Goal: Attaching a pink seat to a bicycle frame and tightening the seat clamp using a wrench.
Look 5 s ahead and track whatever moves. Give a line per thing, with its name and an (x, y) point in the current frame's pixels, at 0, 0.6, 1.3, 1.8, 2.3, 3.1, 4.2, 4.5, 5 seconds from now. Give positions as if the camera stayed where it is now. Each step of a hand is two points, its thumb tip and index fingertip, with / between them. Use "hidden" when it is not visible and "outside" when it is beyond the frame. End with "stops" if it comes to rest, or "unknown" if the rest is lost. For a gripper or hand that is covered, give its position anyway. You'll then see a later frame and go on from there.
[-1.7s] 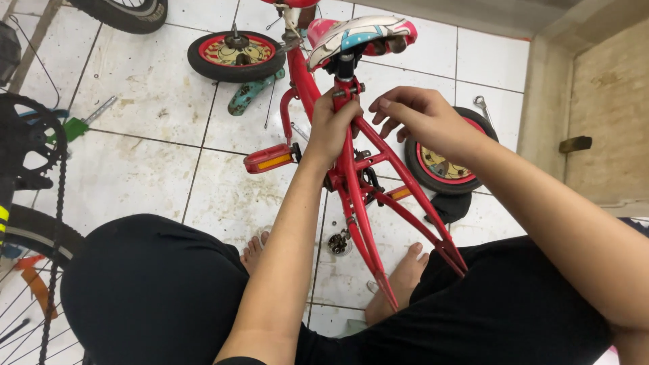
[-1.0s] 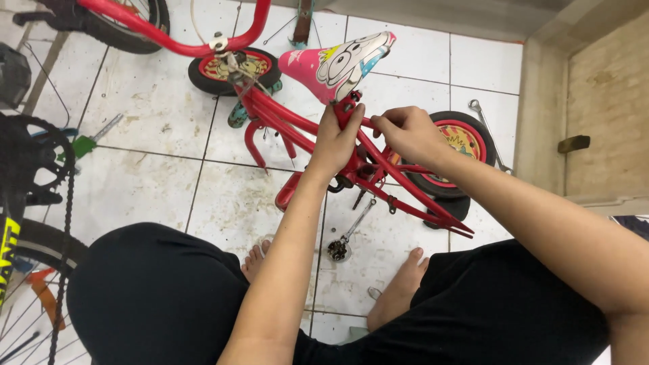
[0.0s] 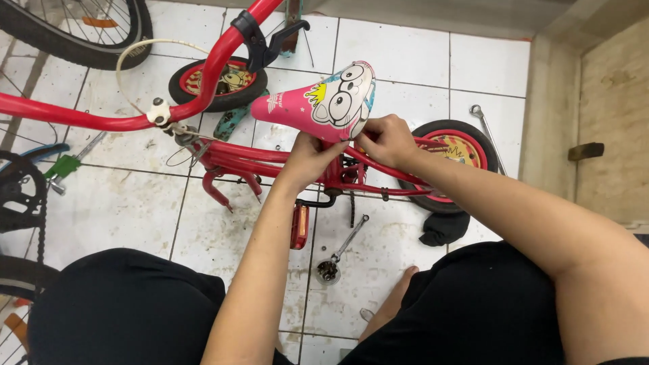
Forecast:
red bicycle frame with pink seat: (289, 160) (298, 162) (309, 167) (287, 171) (282, 179) (280, 173) (274, 173) (274, 179) (279, 178)
left hand: (347, 141)/(340, 114) (357, 141)/(357, 125) (351, 117)/(358, 116) (315, 102)/(333, 97) (303, 122)/(318, 110) (304, 115)/(330, 106) (298, 96)/(316, 109) (308, 101)/(326, 111) (308, 107)/(330, 109)
right hand: (359, 134)/(361, 141) (352, 132)/(352, 140) (354, 126)/(351, 132) (374, 145)/(374, 146) (356, 277)/(355, 271) (328, 251)/(320, 241) (335, 167)/(341, 156) (327, 159)/(335, 156) (331, 155)/(335, 156)

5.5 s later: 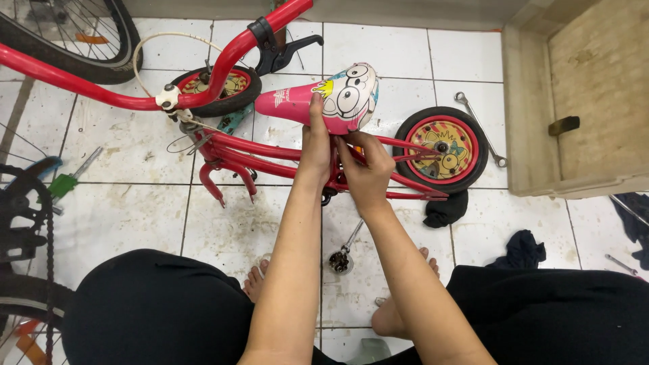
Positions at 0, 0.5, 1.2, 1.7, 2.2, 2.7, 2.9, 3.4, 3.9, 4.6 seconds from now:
left hand: (324, 80)/(338, 92) (322, 75)/(331, 94) (319, 70)/(329, 91) (319, 70)/(331, 88) (320, 71)/(333, 86) (323, 75)/(338, 89) (325, 79)/(338, 91) (324, 81)/(339, 92) (334, 85)/(341, 96) (337, 94)/(346, 94)
right hand: (338, 139)/(345, 137) (336, 149)/(344, 142) (335, 154)/(347, 141) (337, 154)/(338, 139) (338, 138)/(339, 135) (339, 138)/(344, 139) (339, 138)/(346, 138) (338, 136)/(346, 137) (349, 136)/(355, 144) (355, 136)/(355, 150)

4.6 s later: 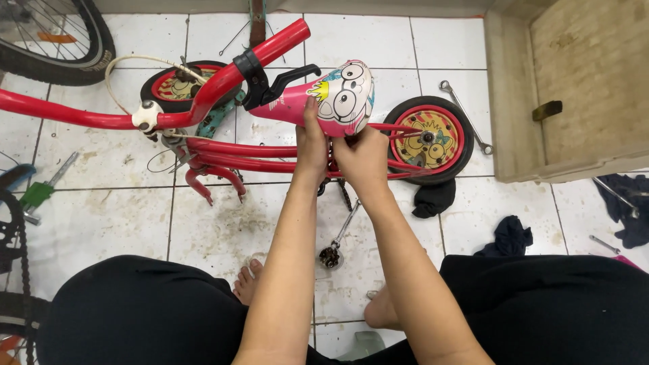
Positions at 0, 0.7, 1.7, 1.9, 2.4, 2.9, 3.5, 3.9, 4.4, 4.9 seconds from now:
right hand: (339, 131)/(340, 145) (334, 126)/(335, 139) stops

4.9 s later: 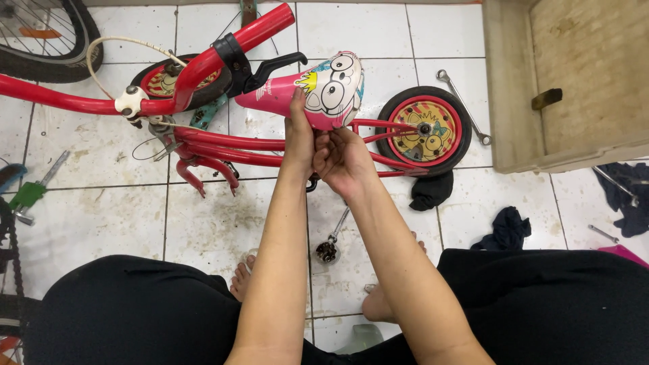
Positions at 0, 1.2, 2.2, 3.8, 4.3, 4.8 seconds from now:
red bicycle frame with pink seat: (277, 151) (276, 150) (274, 155) (278, 172) (270, 168) (288, 186)
left hand: (302, 77)/(318, 89) (302, 88)/(314, 102) (293, 99)/(305, 98) (343, 156)/(344, 151) (348, 154)/(347, 145) (334, 148)/(333, 135)
right hand: (330, 127)/(326, 130) (326, 130)/(323, 131) (399, 86)/(377, 98) (259, 212)/(289, 219) (112, 239)/(148, 250) (163, 237)/(156, 219)

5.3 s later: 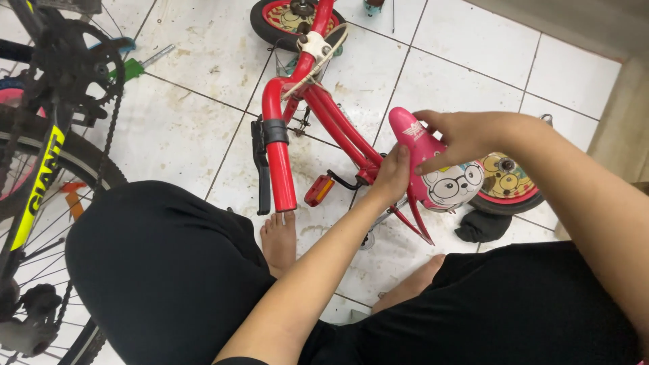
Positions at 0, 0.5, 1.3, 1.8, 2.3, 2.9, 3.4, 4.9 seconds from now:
red bicycle frame with pink seat: (365, 157) (378, 162) (370, 161) (358, 147) (360, 141) (357, 132) (356, 127) (344, 145)
small silver wrench: (355, 115) (355, 115) (355, 115) (355, 115) (355, 115) (355, 115) (353, 122) outside
left hand: (409, 140)/(423, 141) (340, 112)/(308, 122) (357, 120)/(341, 114) (341, 101)/(319, 103) (368, 124)/(355, 124) (384, 127)/(372, 126) (384, 128)/(366, 125) (392, 135)/(392, 152)
right hand: (415, 177)/(421, 121) (410, 188)/(406, 159) (407, 206)/(395, 183) (385, 175)/(374, 156) (385, 170)/(373, 153) (413, 167)/(390, 145) (354, 126)/(359, 119) outside

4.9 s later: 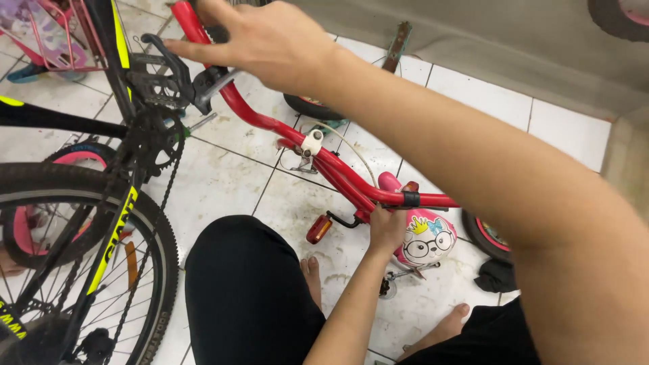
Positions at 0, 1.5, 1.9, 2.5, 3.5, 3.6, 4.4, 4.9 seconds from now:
red bicycle frame with pink seat: (370, 203) (392, 172) (389, 176) (391, 168) (392, 175) (393, 173) (408, 171) (402, 169)
small silver wrench: (222, 82) hidden hidden hidden (406, 216) (389, 207) hidden hidden
left hand: (408, 192)/(408, 206) (420, 175)/(393, 182) (416, 179)/(390, 182) (404, 181)/(393, 194) (405, 200)/(385, 177) (403, 200)/(384, 178) (427, 194)/(400, 180) (424, 179)/(385, 170)

